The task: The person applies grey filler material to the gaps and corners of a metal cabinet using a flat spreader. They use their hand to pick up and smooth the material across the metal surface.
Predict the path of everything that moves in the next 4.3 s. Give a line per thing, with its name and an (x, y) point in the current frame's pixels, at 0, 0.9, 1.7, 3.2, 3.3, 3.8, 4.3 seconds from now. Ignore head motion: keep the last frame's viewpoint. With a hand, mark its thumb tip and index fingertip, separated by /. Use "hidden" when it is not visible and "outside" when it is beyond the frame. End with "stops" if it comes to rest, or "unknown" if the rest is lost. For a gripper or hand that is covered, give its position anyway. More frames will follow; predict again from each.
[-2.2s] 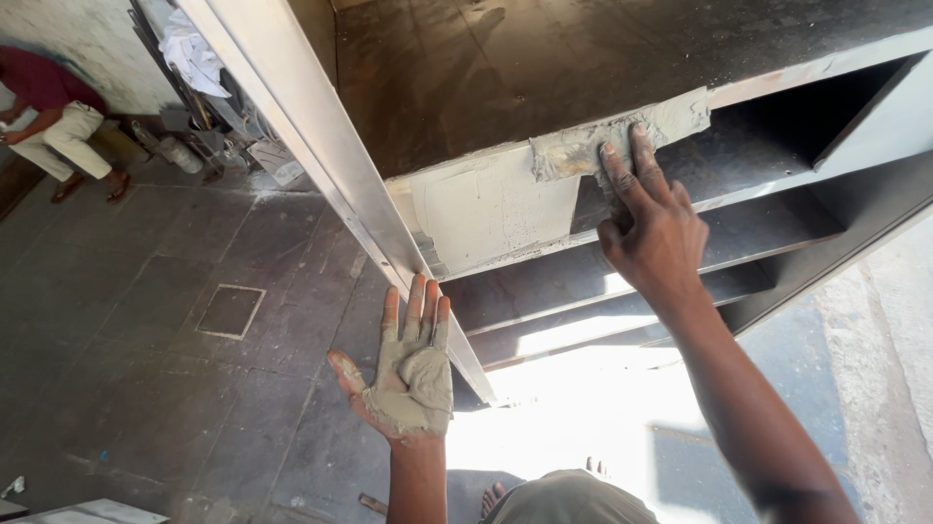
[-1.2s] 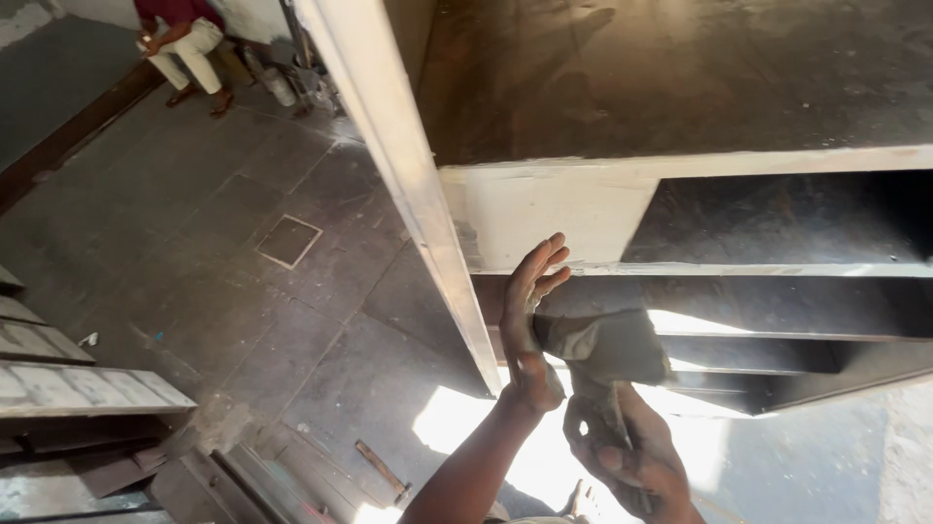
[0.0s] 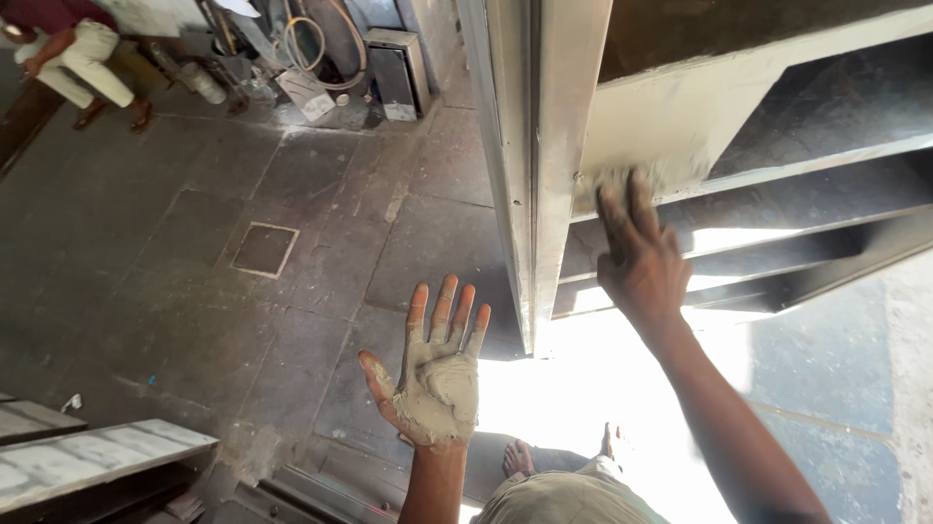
flat metal spreader: (627, 186) (591, 397) (562, 258) (729, 91) (716, 85) (628, 244) (564, 391)
lump of grey filler putty: (446, 384) (522, 379) (446, 384) (474, 345) (472, 344) (474, 351) (546, 374)
left hand: (358, 357)/(425, 288) (511, 362)/(503, 277) (338, 382)/(403, 287) (393, 315)/(444, 258) (392, 314)/(444, 260) (408, 313)/(464, 272) (546, 282)/(576, 295)
right hand: (625, 254)/(602, 192) (674, 461)/(601, 413) (597, 314)/(563, 268) (716, 180)/(710, 99) (708, 174)/(696, 96) (629, 299)/(618, 249) (636, 432)/(592, 407)

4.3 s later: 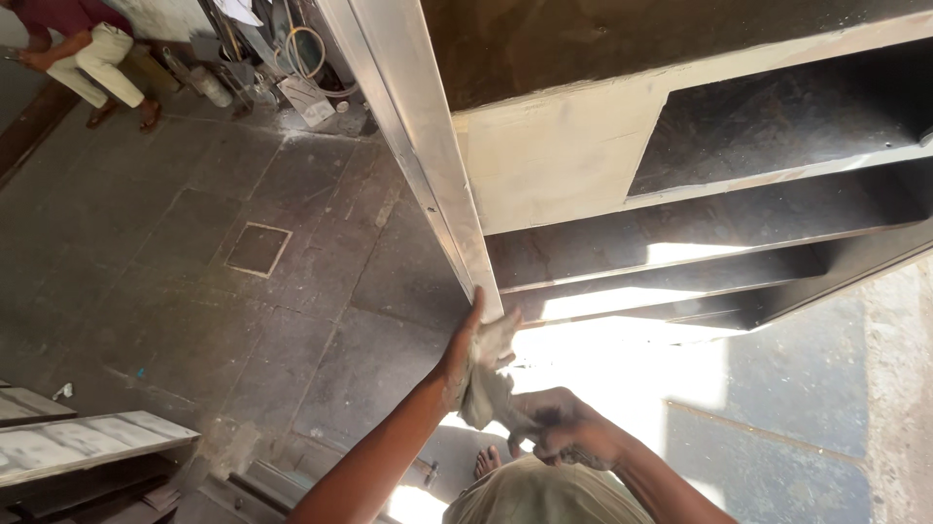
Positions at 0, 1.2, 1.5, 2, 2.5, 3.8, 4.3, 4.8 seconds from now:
flat metal spreader: (491, 399) (643, 173) (652, 149) (640, 155) (589, 235) (474, 375) (564, 201) (568, 283)
lump of grey filler putty: (472, 381) (427, 342) (429, 335) (421, 337) (414, 353) (442, 379) (383, 364) (366, 373)
left hand: (474, 293)/(514, 307) (334, 310)/(407, 244) (346, 294)/(416, 237) (339, 302)/(407, 249) (341, 315)/(408, 262) (410, 396)/(409, 291) (299, 337)/(365, 273) (284, 338)/(345, 277)
right hand: (552, 443)/(519, 417) (613, 224)/(621, 176) (614, 214)/(624, 165) (617, 227)/(629, 158) (587, 279)/(573, 230) (513, 441)/(483, 383) (562, 273)/(539, 221) (563, 316)/(556, 265)

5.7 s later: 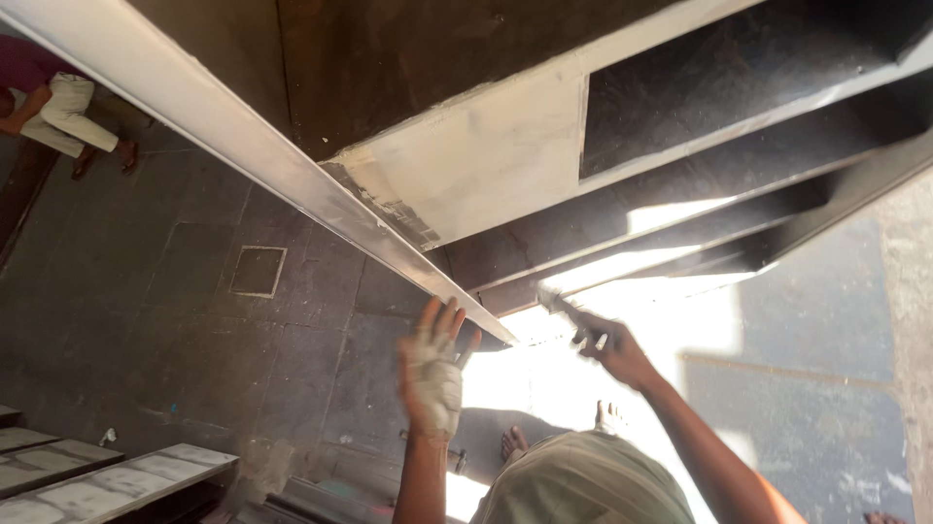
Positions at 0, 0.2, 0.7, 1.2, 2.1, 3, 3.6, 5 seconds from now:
flat metal spreader: (557, 303) (525, 359) (588, 302) (626, 251) (921, 116) (548, 386) (532, 342) (601, 281)
lump of grey filler putty: (437, 387) (501, 364) (493, 357) (483, 349) (470, 381) (524, 377) (512, 341) (464, 344)
left hand: (413, 351)/(439, 301) (495, 313)/(512, 297) (531, 340)/(532, 231) (393, 320)/(450, 246) (391, 352)/(439, 296) (519, 288)/(539, 294) (469, 320)/(470, 236) (425, 293)/(463, 257)
right hand: (582, 350)/(571, 311) (575, 403)/(538, 373) (622, 408)/(580, 344) (633, 318)/(618, 260) (898, 189)/(878, 162) (616, 437)/(562, 399) (556, 407)/(533, 348) (616, 343)/(601, 298)

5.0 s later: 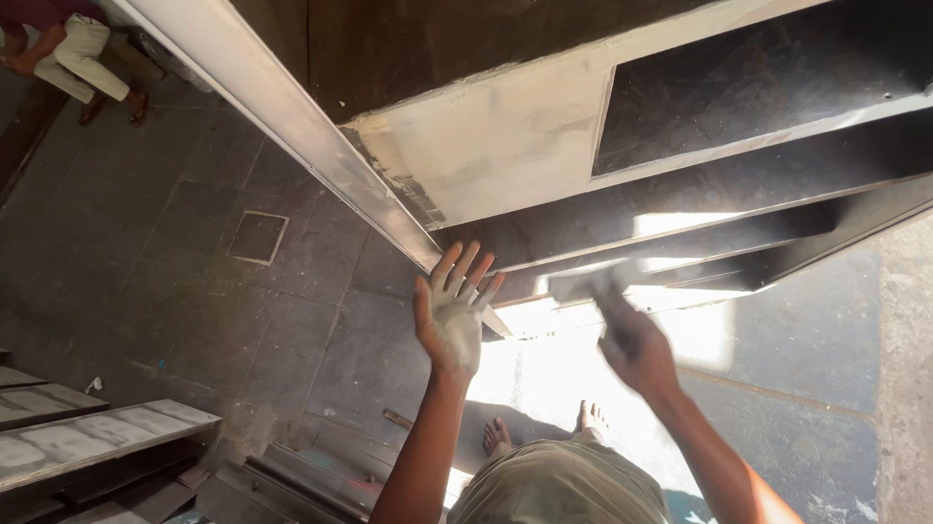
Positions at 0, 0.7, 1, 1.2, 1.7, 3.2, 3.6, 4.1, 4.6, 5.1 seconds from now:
flat metal spreader: (598, 279) (571, 188) (547, 199) (526, 191) (485, 214) (491, 316) (468, 407) (460, 363) (554, 154) (543, 274)
lump of grey filler putty: (458, 332) (411, 393) (385, 398) (369, 403) (314, 428) hidden hidden (405, 363) (373, 367) (386, 383)
left hand: (422, 280)/(463, 247) (383, 341)/(425, 321) (360, 346)/(405, 325) (343, 355)/(390, 334) (285, 380)/(337, 356) (370, 359)/(400, 328) (414, 322)/(459, 284) (362, 383)/(393, 261) (274, 359)/(336, 271) (334, 341)/(388, 289)
right hand: (607, 342)/(596, 296) (573, 234)/(554, 202) (543, 237)/(525, 206) (526, 230)/(503, 198) (481, 251)/(457, 221) (509, 373)/(501, 327) (530, 456)/(496, 411) (485, 430)/(461, 362) (557, 237)/(527, 175) (546, 326)/(542, 272)

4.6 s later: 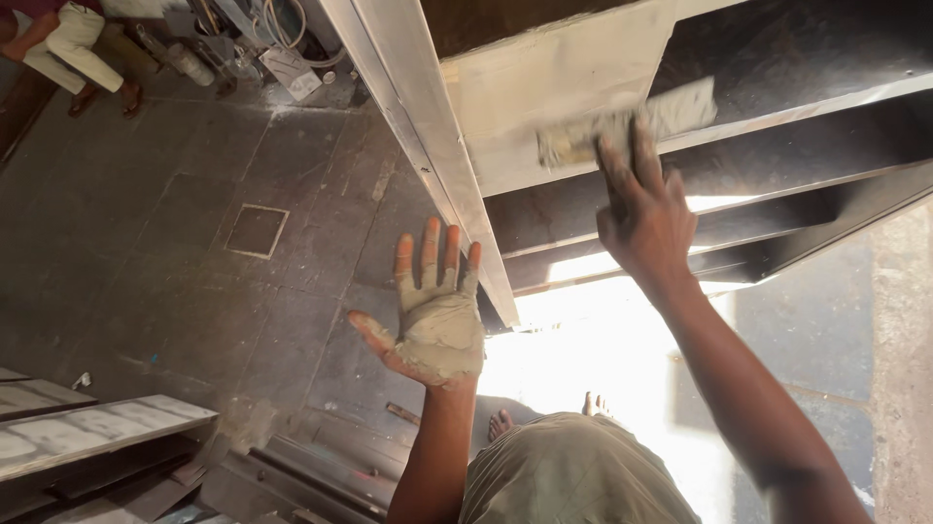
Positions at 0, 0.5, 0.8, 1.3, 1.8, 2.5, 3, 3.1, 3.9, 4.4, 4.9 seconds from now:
flat metal spreader: (627, 127) (587, 257) (540, 333) (616, 270) (671, 216) (720, 213) (740, 163) (738, 161) (531, 307) (550, 290) (559, 131)
lump of grey filler putty: (442, 333) (445, 355) (518, 336) (526, 324) (536, 310) (494, 341) (485, 350) (480, 356) (426, 354) (391, 352) (382, 364)
left hand: (345, 320)/(405, 236) (396, 308)/(445, 261) (524, 283)/(546, 286) (586, 293)/(583, 189) (457, 261)/(523, 209) (423, 296)/(479, 255) (424, 298)/(480, 261) (420, 305)/(476, 266) (450, 355)/(443, 254) (300, 335)/(363, 263) (309, 338)/(366, 286)
right hand: (620, 212)/(599, 146) (588, 309)/(587, 255) (591, 390)/(556, 352) (636, 367)/(601, 307) (659, 283)/(656, 226) (700, 263)/(711, 226) (757, 223)/(732, 192) (750, 234)/(724, 202) (573, 406)/(535, 347) (561, 345)/(543, 292) (562, 214)/(529, 149)

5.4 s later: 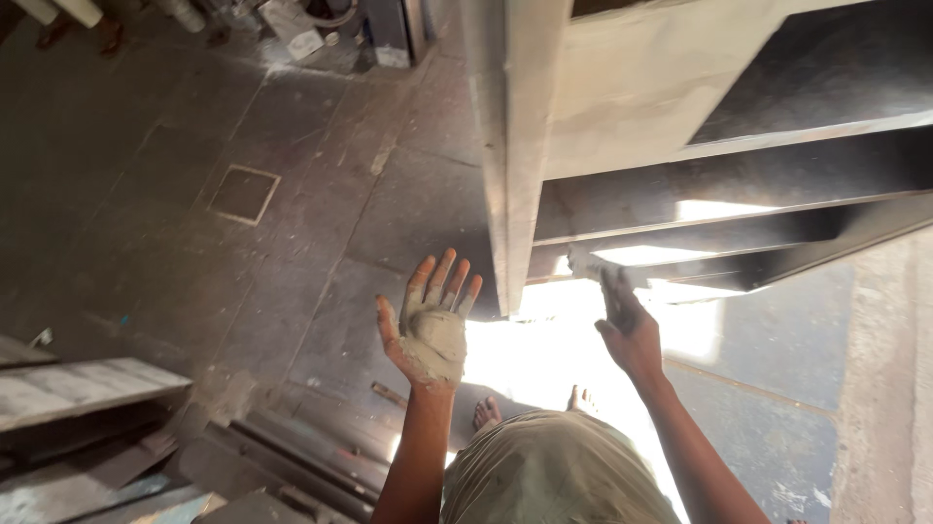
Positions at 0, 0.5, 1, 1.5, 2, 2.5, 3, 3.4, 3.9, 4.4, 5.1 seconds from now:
flat metal spreader: (605, 269) (552, 352) (848, 34) (767, 47) (688, 101) (656, 102) (722, 80) (684, 137) (683, 57) (649, 183) (704, 278)
lump of grey filler putty: (437, 341) (543, 330) (533, 322) (512, 328) (484, 338) (471, 343) (460, 340) (475, 336) (490, 340) (488, 339) hidden
left hand: (380, 299)/(432, 259) (528, 276)/(561, 249) (497, 261)/(552, 241) (473, 271)/(524, 247) (445, 282)/(496, 256) (431, 287)/(482, 265) (420, 285)/(469, 263) (439, 280)/(489, 260) (451, 285)/(500, 265) (448, 284)/(499, 261) (650, 281)/(642, 180)
right hand: (601, 324)/(610, 276) (605, 412)/(572, 365) (791, 153)/(813, 63) (727, 149)/(739, 67) (664, 175)/(666, 101) (621, 194)/(617, 121) (671, 175)/(683, 102) (662, 205)/(667, 141) (659, 171)/(644, 74) (640, 254)/(625, 188) (733, 400)/(685, 320)

